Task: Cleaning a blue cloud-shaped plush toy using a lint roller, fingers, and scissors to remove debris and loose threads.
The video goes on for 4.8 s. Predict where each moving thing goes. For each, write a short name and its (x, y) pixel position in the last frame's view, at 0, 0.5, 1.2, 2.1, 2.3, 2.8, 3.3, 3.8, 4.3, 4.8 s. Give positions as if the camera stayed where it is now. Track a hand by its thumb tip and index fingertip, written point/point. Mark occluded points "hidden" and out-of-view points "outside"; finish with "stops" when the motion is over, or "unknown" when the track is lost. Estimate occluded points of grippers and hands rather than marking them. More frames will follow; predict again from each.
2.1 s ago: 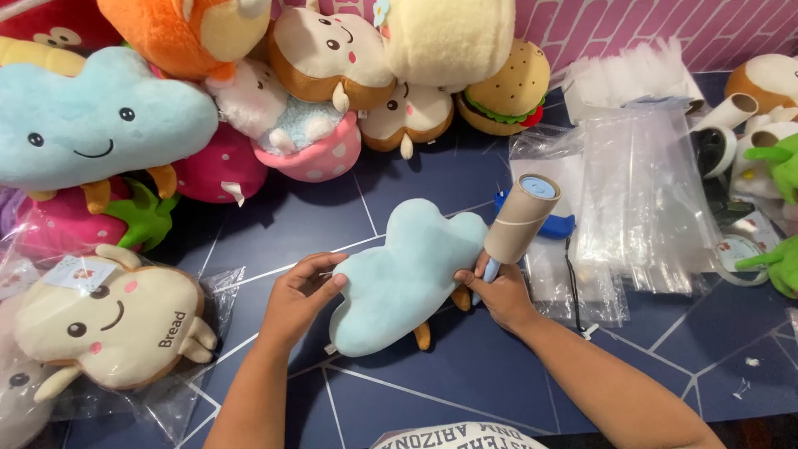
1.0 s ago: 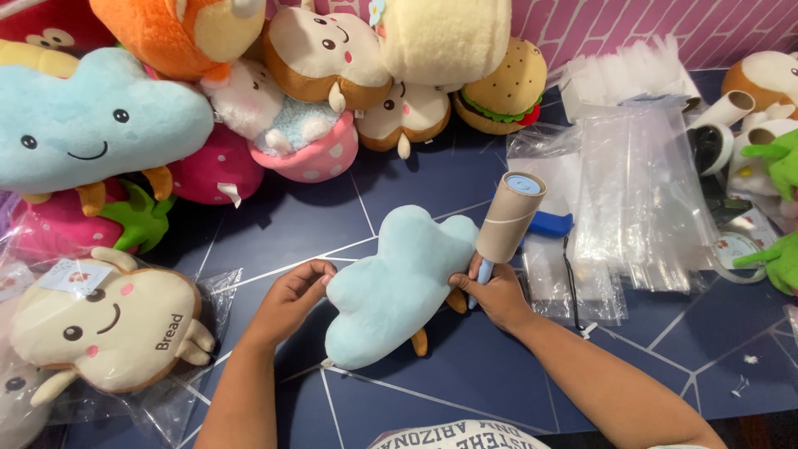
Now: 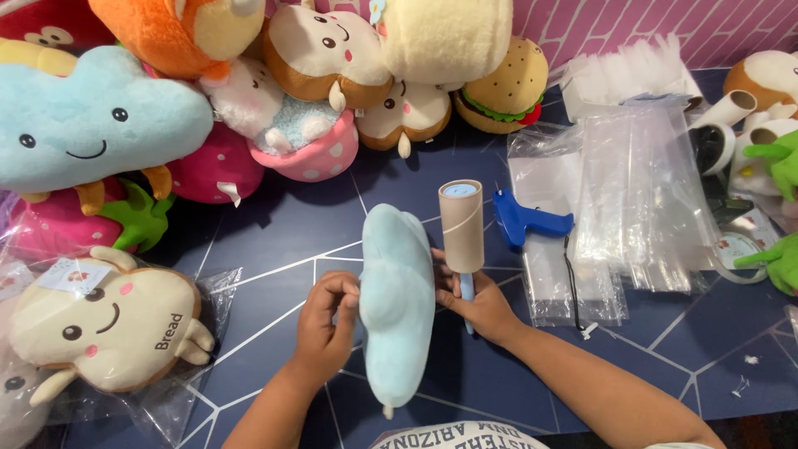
small blue cloud plush toy: (398, 303) (412, 329) (390, 312) (391, 312) (387, 311) (375, 311) (366, 309) stops
lint roller with blue handle: (464, 249) (445, 257) (441, 242) stops
left hand: (349, 297)/(357, 296) (460, 360)/(427, 291) (461, 293)/(434, 273) (460, 295)/(432, 280) (453, 291)/(429, 266) (430, 289)/(418, 273) (425, 286)/(407, 273) (431, 289)/(406, 276) stops
right hand: (435, 295)/(434, 251) (444, 292)/(449, 281) (465, 292)/(462, 279) (457, 286)/(465, 296) (447, 281)/(453, 286) (430, 276)/(426, 273) (422, 276)/(417, 269) (428, 285)/(428, 282) (427, 279)/(423, 276) (432, 283)/(428, 280)

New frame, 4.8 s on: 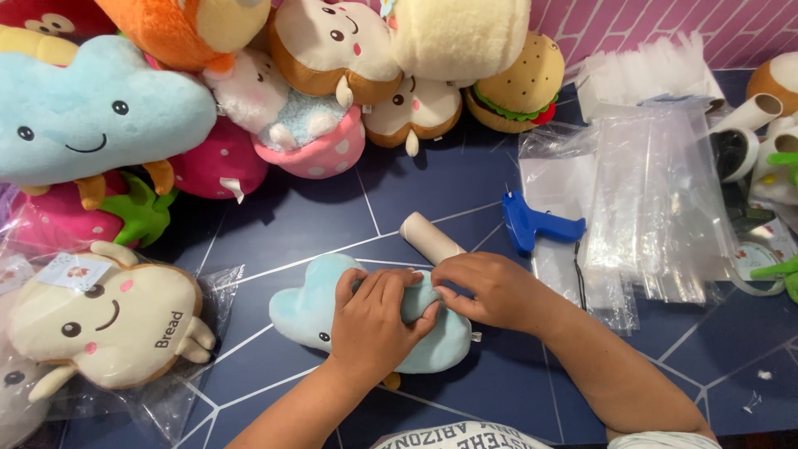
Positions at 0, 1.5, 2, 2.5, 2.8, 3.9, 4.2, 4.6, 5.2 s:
right hand: (440, 290)/(436, 287) (437, 285)/(434, 280) (433, 283)/(428, 280) (440, 279)/(434, 280) (440, 277)/(435, 279) (435, 291)/(430, 285) (435, 284)/(435, 284) (437, 285)/(437, 283) (434, 275)/(436, 276)

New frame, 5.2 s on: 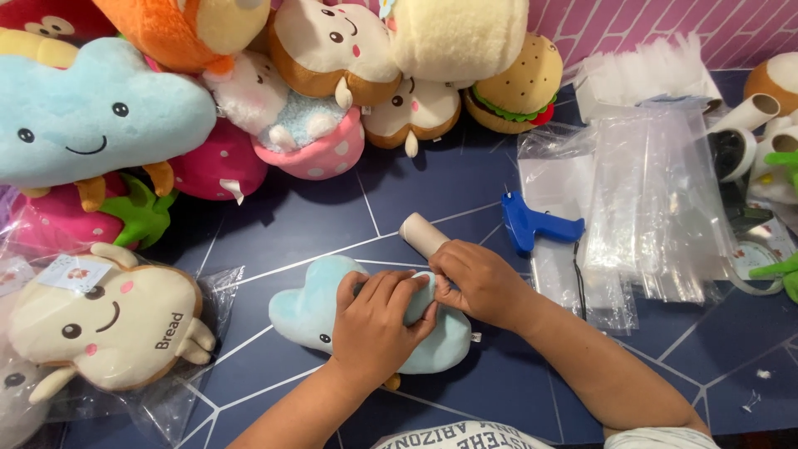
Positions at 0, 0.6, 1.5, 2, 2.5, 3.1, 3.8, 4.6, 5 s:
small blue cloud plush toy: (370, 318) (370, 318) (364, 316) (365, 315) (365, 315) (365, 320) (368, 317) (354, 315) (352, 329)
left hand: (434, 293)/(418, 284) (433, 297)/(419, 293) (432, 297)/(409, 284) (431, 297)/(407, 283) (429, 295)/(412, 282) (428, 294)/(418, 287) (434, 292)/(422, 277) (402, 269)/(394, 271) (393, 290)/(391, 289)
right hand: (434, 274)/(436, 275) (447, 302)/(446, 302) (431, 289)/(426, 283) (433, 285)/(430, 283) (429, 283)/(427, 278) (473, 234)/(468, 239) (432, 282)/(429, 281) (498, 300)/(503, 278) (552, 257)/(556, 233)

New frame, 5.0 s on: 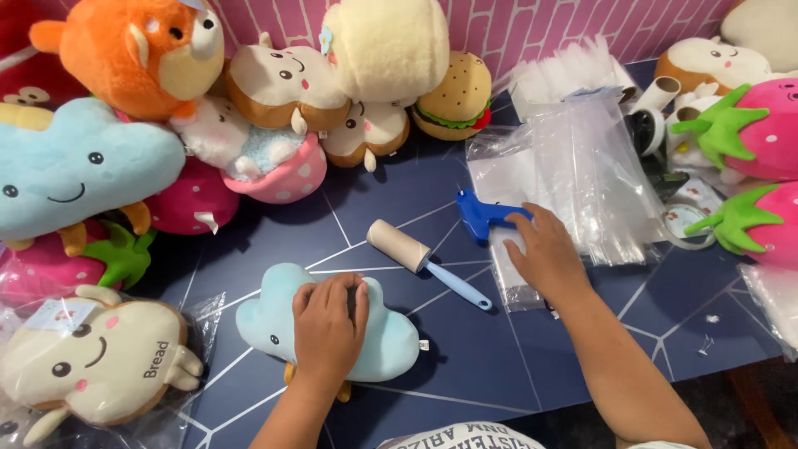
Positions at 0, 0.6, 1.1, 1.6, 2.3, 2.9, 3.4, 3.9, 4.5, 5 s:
left hand: (360, 286)/(359, 286) (358, 290)/(356, 290) (360, 290)/(356, 290) (362, 292)/(359, 289) (362, 293)/(359, 294) (359, 297)/(354, 301) stops
right hand: (508, 242)/(508, 220) (595, 303)/(606, 292) (590, 293)/(590, 278) (589, 292)/(591, 278) (587, 293)/(590, 281) stops

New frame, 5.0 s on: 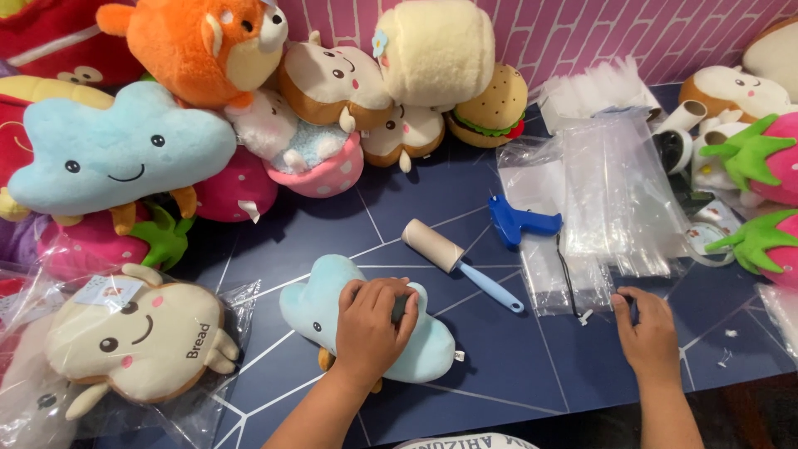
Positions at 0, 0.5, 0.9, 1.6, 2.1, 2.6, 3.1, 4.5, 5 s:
left hand: (412, 292)/(407, 298) (410, 292)/(406, 298) (410, 292)/(405, 296) (411, 292)/(406, 297) (413, 294)/(407, 297) (419, 307)/(405, 288) (423, 307)/(408, 292) (428, 300)/(421, 291) (430, 299)/(423, 294)
right hand: (615, 301)/(619, 293) (615, 301)/(619, 293) (614, 301)/(617, 293) (613, 300)/(616, 293) (505, 332)/(503, 319) (420, 292)/(414, 285) (426, 294)/(422, 292) (432, 296)/(433, 294) (436, 292)/(435, 292)

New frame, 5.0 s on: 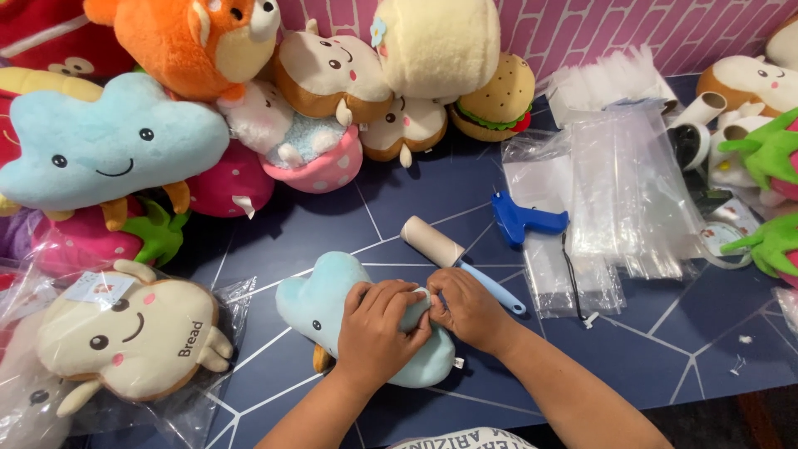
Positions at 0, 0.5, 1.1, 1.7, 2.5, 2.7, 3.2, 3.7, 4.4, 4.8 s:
right hand: (431, 297)/(431, 297) (433, 295)/(435, 299) (450, 274)/(450, 273) (429, 297)/(431, 297) (433, 290)/(428, 289) (431, 291)/(426, 287) (431, 290)/(428, 290) (427, 296)/(429, 295) (427, 299)/(426, 294) (425, 300)/(421, 293)

